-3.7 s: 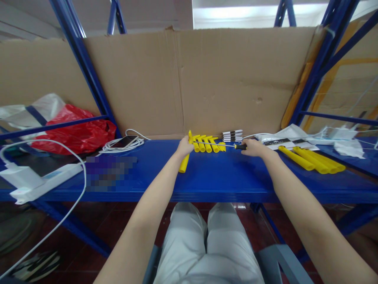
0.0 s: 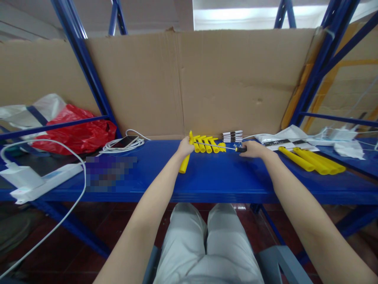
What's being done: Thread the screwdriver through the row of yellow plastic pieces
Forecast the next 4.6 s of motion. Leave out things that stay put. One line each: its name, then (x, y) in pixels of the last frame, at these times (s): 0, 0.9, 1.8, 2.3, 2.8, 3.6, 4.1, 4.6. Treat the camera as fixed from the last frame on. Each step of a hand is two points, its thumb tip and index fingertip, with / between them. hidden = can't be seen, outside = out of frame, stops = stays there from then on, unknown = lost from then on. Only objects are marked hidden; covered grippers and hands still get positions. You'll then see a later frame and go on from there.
black and yellow screwdriver: (236, 149) (235, 150) (220, 157) stops
yellow plastic scraper with long handle: (188, 154) (187, 154) (197, 155) (204, 159) stops
left hand: (194, 147)/(194, 141) (192, 147)/(193, 140) (207, 151)/(208, 143) (214, 155)/(218, 146) (214, 156)/(215, 147) stops
right hand: (241, 154)/(242, 152) (238, 152)/(240, 152) (223, 160)/(221, 157) (217, 148)/(215, 149) (218, 148)/(216, 149) (218, 149)/(217, 150) (245, 145)/(246, 148) (245, 147)/(243, 149)

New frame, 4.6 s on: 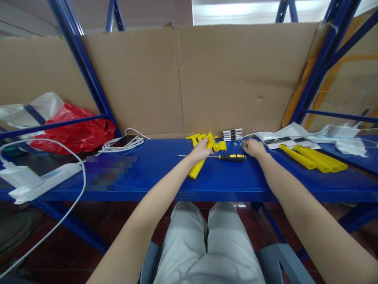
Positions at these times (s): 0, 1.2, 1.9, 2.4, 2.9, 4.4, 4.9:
yellow plastic scraper with long handle: (203, 156) (232, 150) (217, 146) (199, 150) (202, 153) stops
left hand: (212, 153)/(215, 145) (239, 148)/(239, 144) (225, 141)/(226, 138) (206, 145)/(205, 137) (209, 147)/(208, 138) stops
right hand: (245, 146)/(243, 147) (244, 144)/(241, 146) (238, 147)/(233, 147) (233, 146)/(230, 148) unknown

